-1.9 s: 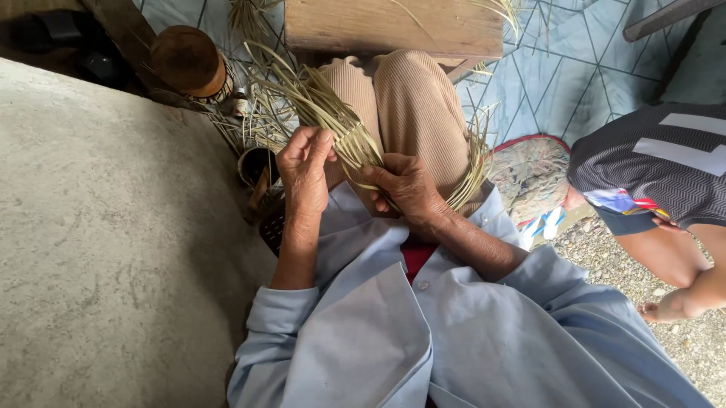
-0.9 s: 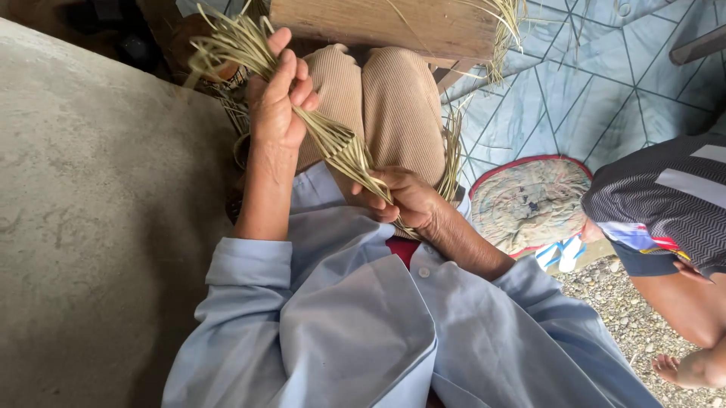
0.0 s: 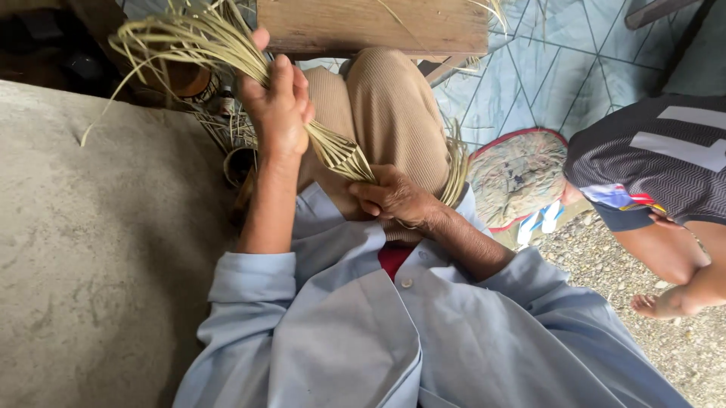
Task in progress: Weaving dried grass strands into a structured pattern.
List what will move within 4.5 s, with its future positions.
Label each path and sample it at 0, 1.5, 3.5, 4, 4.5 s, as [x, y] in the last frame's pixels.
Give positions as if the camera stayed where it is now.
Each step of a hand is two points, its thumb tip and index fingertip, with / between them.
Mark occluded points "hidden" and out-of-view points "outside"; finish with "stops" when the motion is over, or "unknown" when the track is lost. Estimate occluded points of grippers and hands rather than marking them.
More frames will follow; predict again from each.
partly woven bundle of dried grass: [346, 156] [372, 129] [342, 125] [340, 125] [357, 121]
left hand: [283, 57]/[266, 34] [355, 112]/[363, 107] [313, 330]/[284, 332] unknown
right hand: [351, 189]/[361, 194] [371, 165]/[369, 176] [354, 164]/[351, 172] [353, 174]/[358, 149] [371, 160]/[358, 164]

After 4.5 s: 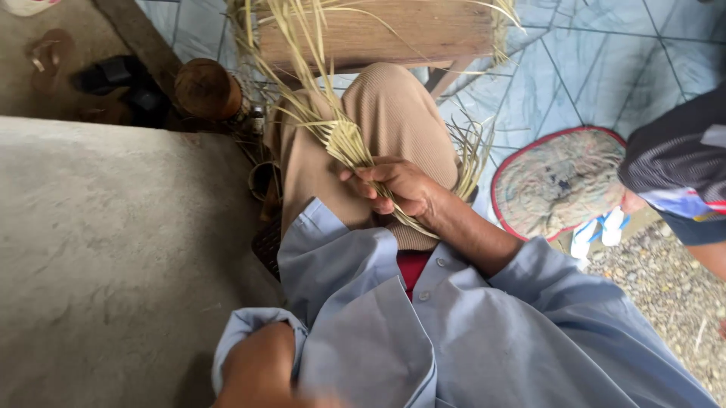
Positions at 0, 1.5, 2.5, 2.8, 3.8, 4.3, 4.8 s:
right hand: [357, 173]/[346, 177] [352, 182]/[354, 189] [348, 181]/[354, 195] [348, 188]/[353, 197] [348, 189]/[352, 195] [349, 188]/[351, 193] [349, 184]/[348, 187]

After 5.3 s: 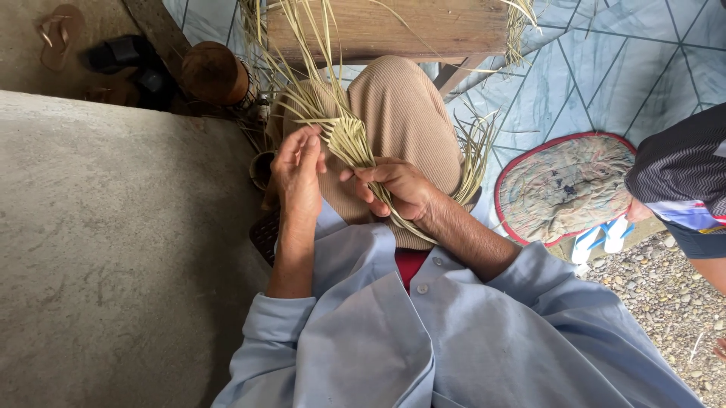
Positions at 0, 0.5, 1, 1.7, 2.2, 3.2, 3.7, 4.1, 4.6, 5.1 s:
left hand: [313, 137]/[314, 132] [328, 119]/[318, 118] [330, 122]/[320, 122] [306, 131]/[300, 136] [327, 128]/[329, 121] [325, 127]/[328, 127] [327, 127]/[329, 129] [324, 127]/[332, 128] [338, 133]/[330, 128] [340, 137]/[331, 129]

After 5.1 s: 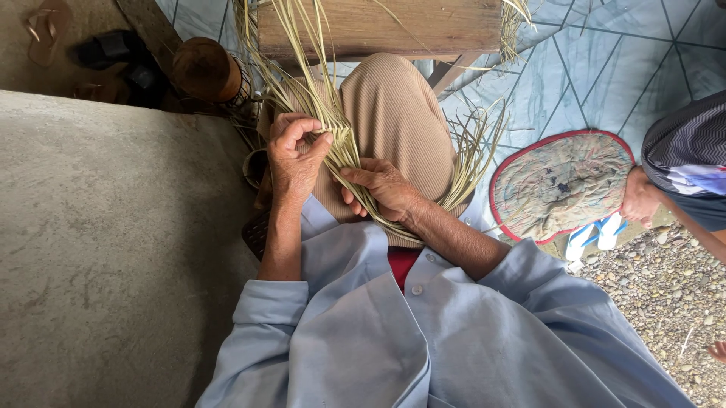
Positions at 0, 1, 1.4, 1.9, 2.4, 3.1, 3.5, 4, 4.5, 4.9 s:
partly woven bundle of dried grass: [337, 136] [333, 141] [328, 139] [319, 142] stops
left hand: [331, 136]/[322, 127] [326, 145]/[316, 137] [325, 138]/[315, 129] [284, 135]/[281, 124] [313, 146]/[302, 137] [310, 152]/[303, 141] [292, 149]/[302, 145] [296, 153]/[303, 144] [314, 149]/[305, 142] [322, 149]/[305, 146]
right hand: [340, 172]/[341, 178] [337, 172]/[344, 186] [345, 169]/[361, 175] [355, 167]/[353, 161] [351, 176]/[347, 151] [350, 179]/[345, 157] stops

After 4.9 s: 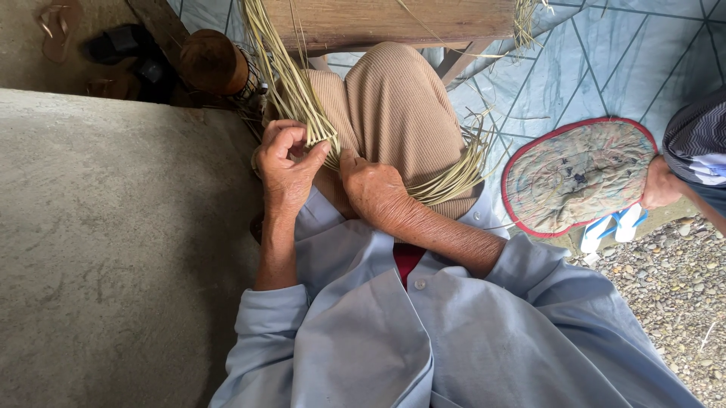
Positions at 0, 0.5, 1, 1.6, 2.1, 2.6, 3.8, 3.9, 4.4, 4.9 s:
partly woven bundle of dried grass: [323, 139] [340, 119] [354, 114] stops
single long dried grass strand: hidden hidden hidden hidden hidden hidden [483, 4] [511, 14] [353, 146] [296, 125]
left hand: [327, 143]/[310, 140] [355, 123]/[337, 108] [366, 113]/[351, 100] [315, 108]/[309, 100] [316, 107]/[313, 102] [315, 110]/[314, 103] [320, 128]/[315, 120] [347, 135]/[338, 122] [351, 141]/[346, 142] [127, 151]/[138, 157]
right hand: [355, 174]/[350, 156] [354, 166]/[361, 164] [406, 65]/[408, 66] outside outside outside outside [517, 48]/[505, 51] [375, 142]/[370, 144] [452, 107]/[450, 118]

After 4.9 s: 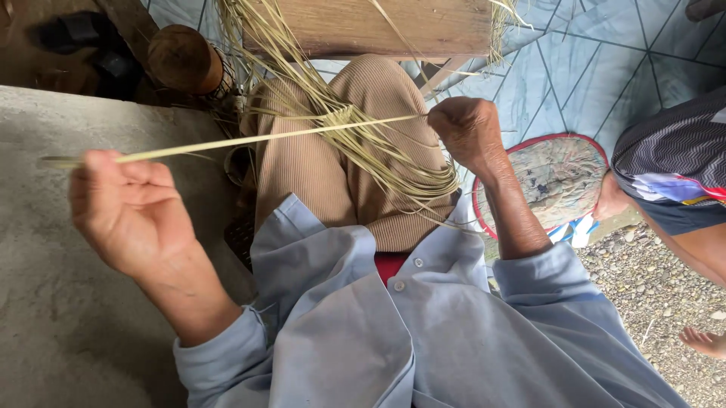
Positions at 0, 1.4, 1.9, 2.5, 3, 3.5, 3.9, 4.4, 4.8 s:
single long dried grass strand: [284, 135] [249, 142] [358, 153] [336, 155] [310, 136] [341, 150] [410, 119] [312, 189] [303, 182]
left hand: [100, 157]/[111, 164] [1, 169]/[35, 150] [353, 163]/[357, 151] [289, 144]/[294, 147] [271, 158]/[281, 158] [301, 151]/[302, 157] [266, 149]/[252, 133] [269, 114]/[272, 123] [185, 89]/[181, 97]
right hand: [435, 122]/[432, 132] [429, 122]/[431, 133] [365, 162]/[365, 162] [397, 182]/[397, 192] [507, 111]/[492, 114] [381, 154]/[380, 159] [436, 133]/[435, 136] [370, 223]/[362, 226] [428, 251]/[417, 250]

